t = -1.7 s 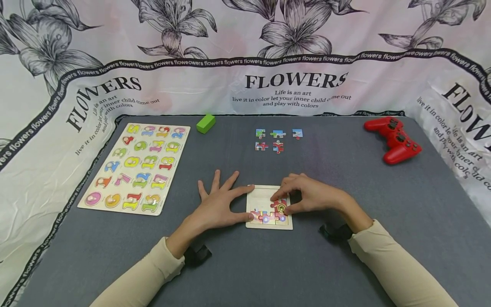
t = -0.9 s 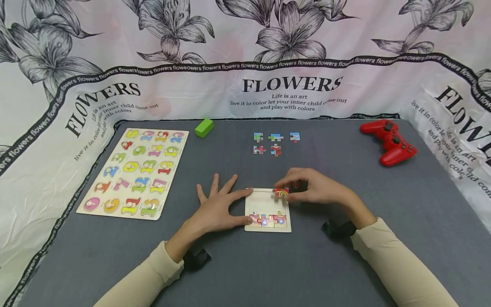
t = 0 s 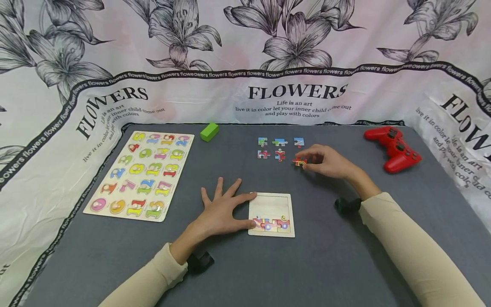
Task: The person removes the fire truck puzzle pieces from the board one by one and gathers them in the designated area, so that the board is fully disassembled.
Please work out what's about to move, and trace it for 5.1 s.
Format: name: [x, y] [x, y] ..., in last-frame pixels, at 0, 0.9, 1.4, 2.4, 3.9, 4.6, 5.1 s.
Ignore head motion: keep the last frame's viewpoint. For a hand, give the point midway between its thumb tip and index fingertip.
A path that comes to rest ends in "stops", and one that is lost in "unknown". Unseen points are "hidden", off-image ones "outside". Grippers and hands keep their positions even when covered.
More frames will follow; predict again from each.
right hand: [303, 163] [301, 156] [305, 157] [305, 154] [275, 194] [265, 219] [265, 221]

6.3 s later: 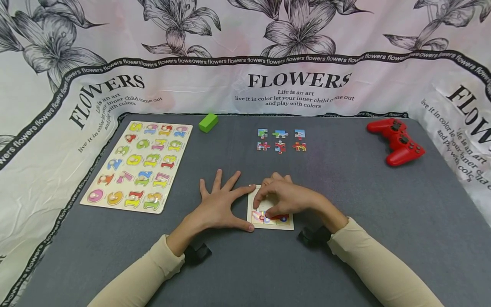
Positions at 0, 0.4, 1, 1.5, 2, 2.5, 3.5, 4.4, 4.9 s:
red and white corner jigsaw piece: [257, 216] [258, 215] [257, 214] [257, 214] [257, 214] [257, 213] [263, 196] [270, 171] [264, 168]
right hand: [265, 213] [266, 212] [264, 214] [262, 218] [262, 219] [261, 217] [267, 200] [272, 175] [268, 170]

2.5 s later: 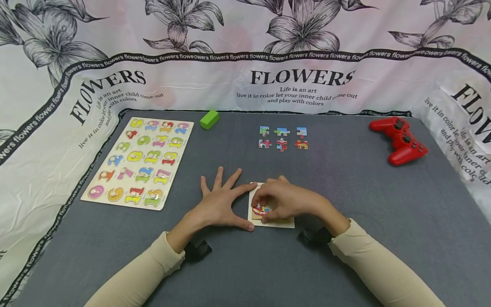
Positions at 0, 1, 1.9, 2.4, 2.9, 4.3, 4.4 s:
red and white corner jigsaw piece: [259, 211] [265, 194] [271, 169] [266, 166] [264, 161] stops
right hand: [262, 215] [268, 198] [274, 173] [269, 168] [267, 162] stops

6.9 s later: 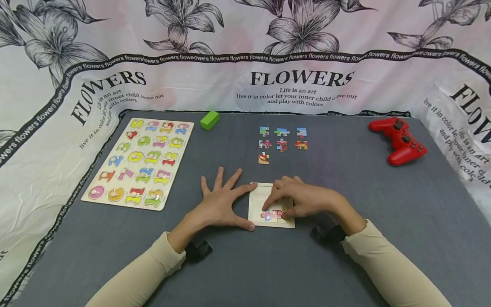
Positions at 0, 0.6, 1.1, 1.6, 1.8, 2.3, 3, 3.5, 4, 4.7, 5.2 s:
red edge jigsaw piece with wheel: [271, 216] [271, 215] [269, 217] [270, 215] [271, 211] [274, 195] [283, 169] [283, 163] stops
right hand: [277, 213] [276, 217] [273, 220] [273, 218] [273, 214] [275, 196] [285, 171] [284, 164] [284, 162] [285, 166] [283, 198]

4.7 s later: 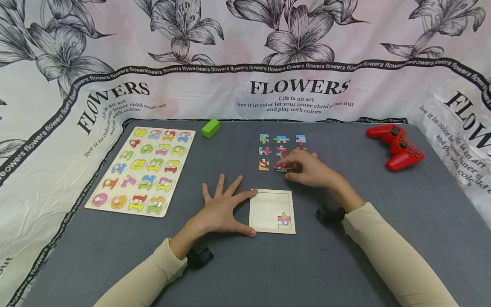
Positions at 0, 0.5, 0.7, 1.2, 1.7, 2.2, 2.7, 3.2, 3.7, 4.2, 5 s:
red corner jigsaw piece with wheel: [285, 221] [285, 221] [285, 221] [284, 221] [284, 220] [284, 219] [283, 219] [282, 213] [285, 197] [301, 176] [303, 167]
right hand: [284, 172] [283, 203] [283, 214] [285, 223] [286, 224] [286, 224] [286, 224] [283, 217] [288, 199] [303, 178] [305, 168]

